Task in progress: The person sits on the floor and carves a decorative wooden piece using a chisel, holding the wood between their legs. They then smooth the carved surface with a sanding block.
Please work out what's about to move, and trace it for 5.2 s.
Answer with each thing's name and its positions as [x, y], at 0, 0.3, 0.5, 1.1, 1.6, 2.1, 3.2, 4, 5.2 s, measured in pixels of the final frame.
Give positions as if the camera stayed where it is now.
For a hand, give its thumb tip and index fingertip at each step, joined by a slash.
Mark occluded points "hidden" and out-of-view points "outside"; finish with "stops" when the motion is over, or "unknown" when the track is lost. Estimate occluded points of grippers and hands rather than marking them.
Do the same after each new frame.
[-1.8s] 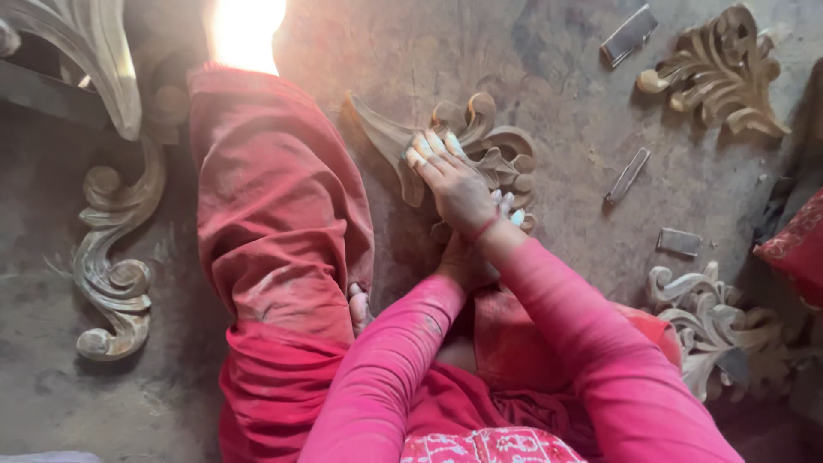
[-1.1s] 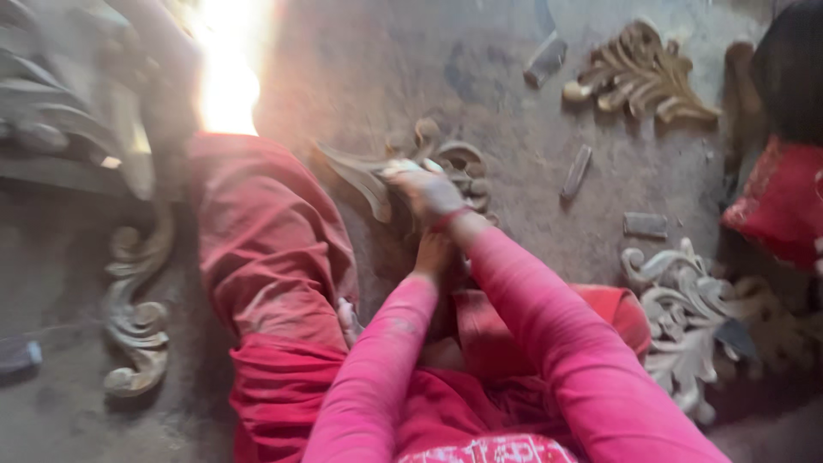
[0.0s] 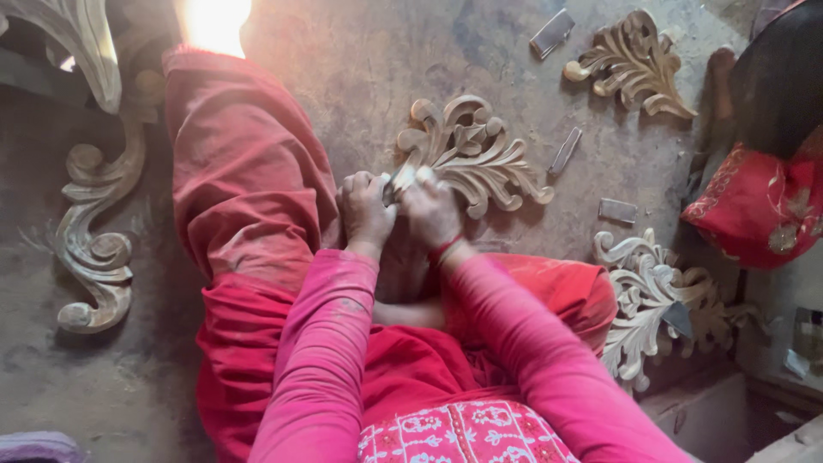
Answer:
carved wooden floral ornament with long stem: [457, 157] [449, 157] [458, 152] [456, 147] [464, 149] [469, 151] [459, 143] [463, 146] [464, 137]
small dark sandpaper piece: [391, 193] [394, 196] [420, 158] [407, 118] [411, 147] [423, 131] [424, 163] [429, 166] [428, 175]
right hand: [413, 193]/[404, 172] [407, 205]/[402, 184] [415, 177]/[407, 156] [395, 162]/[393, 129] [407, 156]/[401, 133] [416, 159]/[412, 136] [416, 185]/[410, 164] [416, 185]/[417, 157] [420, 187]/[419, 165]

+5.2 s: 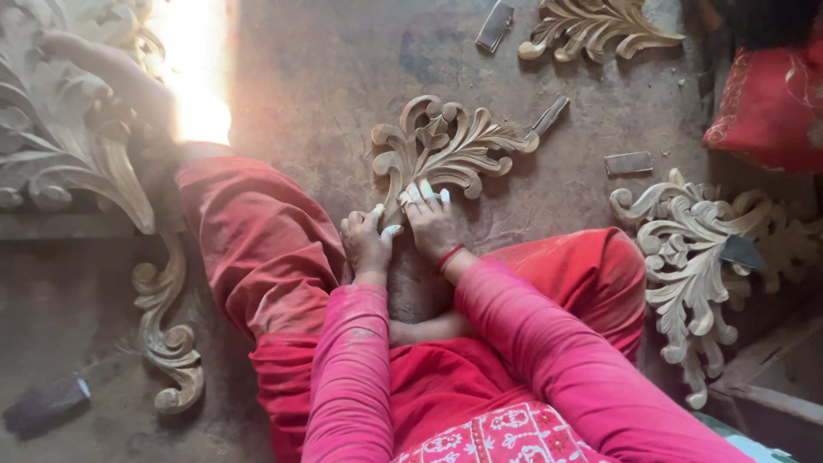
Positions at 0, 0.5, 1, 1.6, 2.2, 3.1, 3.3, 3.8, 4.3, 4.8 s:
carved wooden floral ornament with long stem: [437, 152] [437, 156] [442, 156] [431, 211] [412, 140] [418, 140] [420, 139] [420, 143] [422, 136] [423, 129]
small dark sandpaper piece: [414, 197] hidden hidden hidden [411, 184] [412, 175] [420, 183] [414, 163] [383, 133] [387, 127]
left hand: [398, 228]/[381, 206] [402, 234]/[385, 214] [414, 250]/[399, 231] [417, 250]/[404, 225] [410, 223]/[385, 208] [409, 232]/[389, 215] [397, 221]/[390, 212] [394, 221]/[391, 216] [407, 231]/[392, 219] [409, 231]/[391, 218]
right hand: [410, 210]/[403, 190] [418, 207]/[413, 182] [424, 227]/[421, 204] [386, 184]/[394, 148] [402, 189]/[415, 164] [399, 172]/[415, 169] [406, 182]/[426, 185] [396, 168]/[413, 163] [373, 139]/[394, 135] [377, 136]/[398, 126]

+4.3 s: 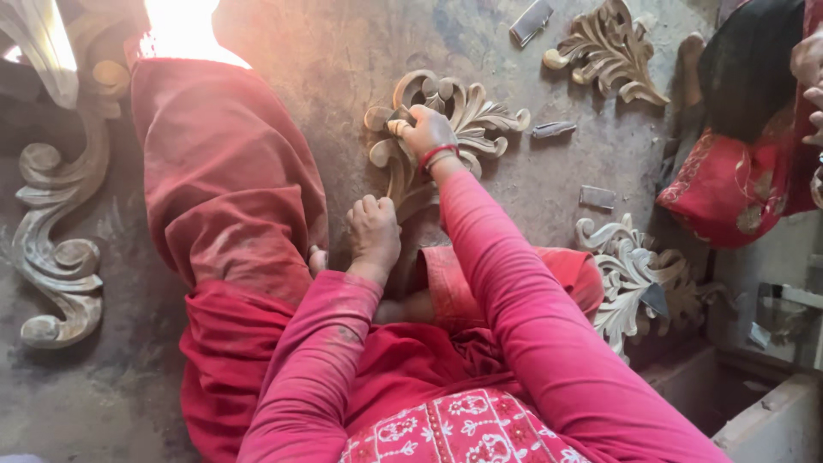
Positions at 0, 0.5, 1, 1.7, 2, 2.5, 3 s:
small dark sandpaper piece: [401, 118] [403, 112] [426, 150] [399, 127] [402, 151] [400, 123] [403, 110]
right hand: [390, 122]/[410, 123] [391, 119]/[413, 114] [410, 176]/[417, 144] [386, 165]/[383, 127] [398, 164]/[391, 140] [392, 144]/[388, 121] [388, 133]/[385, 111]

